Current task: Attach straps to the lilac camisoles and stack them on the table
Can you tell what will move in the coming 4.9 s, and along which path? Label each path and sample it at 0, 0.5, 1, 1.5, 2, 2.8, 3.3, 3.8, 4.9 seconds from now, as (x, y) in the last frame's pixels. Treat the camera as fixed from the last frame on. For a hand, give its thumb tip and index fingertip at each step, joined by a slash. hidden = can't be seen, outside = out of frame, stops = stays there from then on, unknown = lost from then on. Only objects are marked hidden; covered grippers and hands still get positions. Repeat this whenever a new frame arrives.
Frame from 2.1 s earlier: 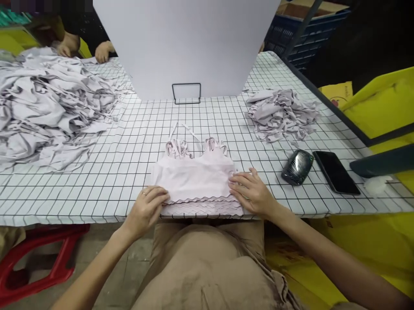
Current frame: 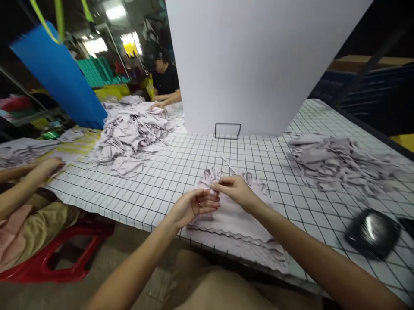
lilac camisole: (234, 217) (231, 213) (230, 213) (228, 205) (228, 201) (232, 212) stops
left hand: (207, 190)/(213, 195) (213, 194)/(212, 194) (213, 190)/(211, 192) (216, 178)/(214, 181) (213, 169)/(212, 170) (223, 201)/(221, 202) (223, 200)/(220, 204) stops
right hand: (209, 187)/(216, 195) (209, 185)/(214, 193) (210, 191)/(209, 192) (210, 177)/(213, 184) (214, 169)/(215, 170) (224, 194)/(224, 197) (223, 195)/(223, 198) (222, 196)/(222, 199) (225, 195)/(226, 206)

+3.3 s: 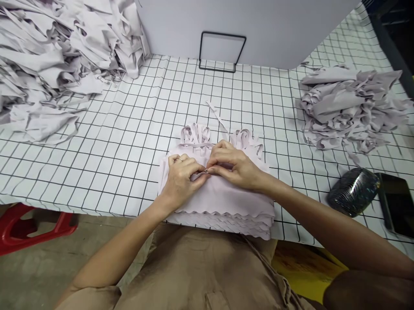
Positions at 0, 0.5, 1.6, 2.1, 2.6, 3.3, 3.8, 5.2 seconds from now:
lilac camisole: (219, 189) (218, 189) (217, 190) (219, 186) (213, 184) (224, 189) (209, 187) (238, 199)
left hand: (208, 172)/(203, 176) (207, 171)/(205, 176) (209, 171)/(204, 178) (195, 171)/(189, 171) (171, 185)/(167, 178) (208, 196)/(216, 179) (221, 119)/(222, 124) (266, 172)/(255, 162)
right hand: (208, 168)/(208, 173) (208, 169)/(208, 173) (211, 167)/(212, 180) (179, 121)/(198, 134) (258, 154)/(263, 165) (270, 172)/(262, 158) (252, 216)/(251, 189) (262, 160)/(244, 149)

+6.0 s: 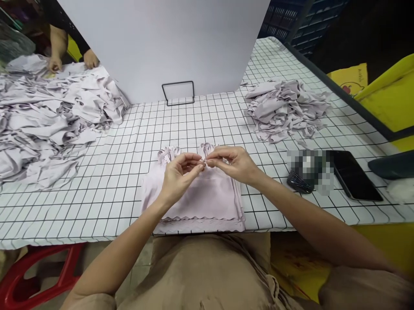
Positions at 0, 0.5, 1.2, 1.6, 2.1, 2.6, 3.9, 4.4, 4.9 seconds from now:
lilac camisole: (193, 194) (191, 193) (188, 192) (188, 193) (188, 192) (191, 188) (188, 199) (186, 197) (180, 93)
stack of lilac camisoles: (194, 206) (194, 206) (194, 206) (194, 206) (194, 206) (194, 206) (190, 203) (188, 202) (181, 107)
left hand: (206, 167)/(201, 161) (213, 186)/(209, 182) (213, 184)/(210, 187) (214, 184)/(211, 187) (214, 184)/(212, 185) (202, 186)/(202, 168) (162, 203)/(151, 200) (158, 190)/(153, 187) (141, 92)/(144, 96)
right hand: (206, 162)/(205, 165) (215, 175)/(215, 177) (212, 181)/(211, 185) (215, 179)/(215, 184) (212, 161)/(221, 164) (219, 143)/(214, 142) (220, 196)/(232, 192) (223, 196)/(229, 194) (224, 85)/(226, 85)

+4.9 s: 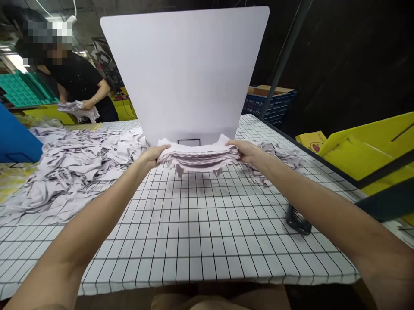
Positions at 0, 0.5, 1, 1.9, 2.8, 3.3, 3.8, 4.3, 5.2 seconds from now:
lilac camisole: (197, 149) (197, 157) (197, 158) (195, 162) stops
stack of lilac camisoles: (197, 157) (196, 163) (196, 162) (195, 167) stops
lilac camisole: hidden hidden hidden (262, 170) (199, 219) (195, 211) (196, 211) (196, 208) (195, 172)
left hand: (171, 146)/(172, 148) (177, 158)/(176, 160) (188, 167)/(186, 159) (222, 196)/(223, 193) (189, 199)/(184, 205) (180, 211)/(183, 210) (166, 204)/(168, 207) (187, 230)/(187, 221) (126, 145)/(122, 161)
right hand: (225, 146)/(226, 146) (213, 158)/(214, 161) (202, 169)/(204, 159) (264, 158)/(260, 158) (238, 204)/(232, 202) (198, 234)/(197, 222) (232, 224)/(232, 230) (205, 219)/(208, 220) (253, 134)/(247, 132)

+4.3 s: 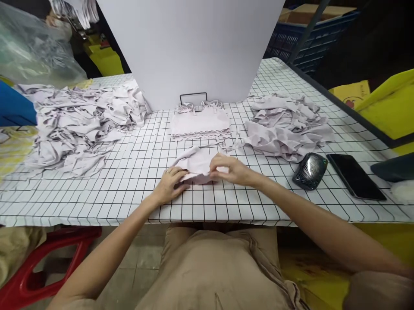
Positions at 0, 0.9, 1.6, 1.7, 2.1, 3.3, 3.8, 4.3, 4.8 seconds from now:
lilac camisole: (199, 165) (194, 114) (172, 165) (185, 158) (177, 135) (218, 134) (195, 82) (200, 94) (205, 190)
left hand: (190, 185)/(190, 177) (88, 69)/(98, 104) (171, 153)/(171, 149) (167, 157)/(164, 156) (137, 126)/(137, 135) (147, 120)/(147, 130) (133, 63)/(126, 57) (153, 95)/(147, 98) (163, 202)/(170, 204)
right hand: (208, 174)/(211, 176) (300, 25)/(281, 42) (171, 144)/(176, 141) (182, 130)/(187, 132) (241, 28)/(240, 65) (264, 102)/(268, 111) (254, 57)/(263, 62) (247, 83)/(256, 85) (244, 209)/(245, 209)

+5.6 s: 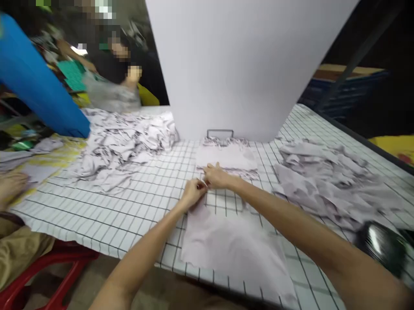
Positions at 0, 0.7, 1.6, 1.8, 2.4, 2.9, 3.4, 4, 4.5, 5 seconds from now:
left hand: (207, 188)/(208, 189) (209, 187)/(215, 198) (210, 205)/(208, 207) (211, 208)/(212, 211) (218, 228)/(214, 224) (219, 227)/(217, 227) (219, 225)/(219, 229) stops
right hand: (209, 187)/(209, 188) (215, 195)/(214, 199) (206, 202)/(207, 192) (209, 206)/(208, 208) (223, 214)/(224, 217) (223, 218)/(223, 223) (222, 220)/(222, 225) stops

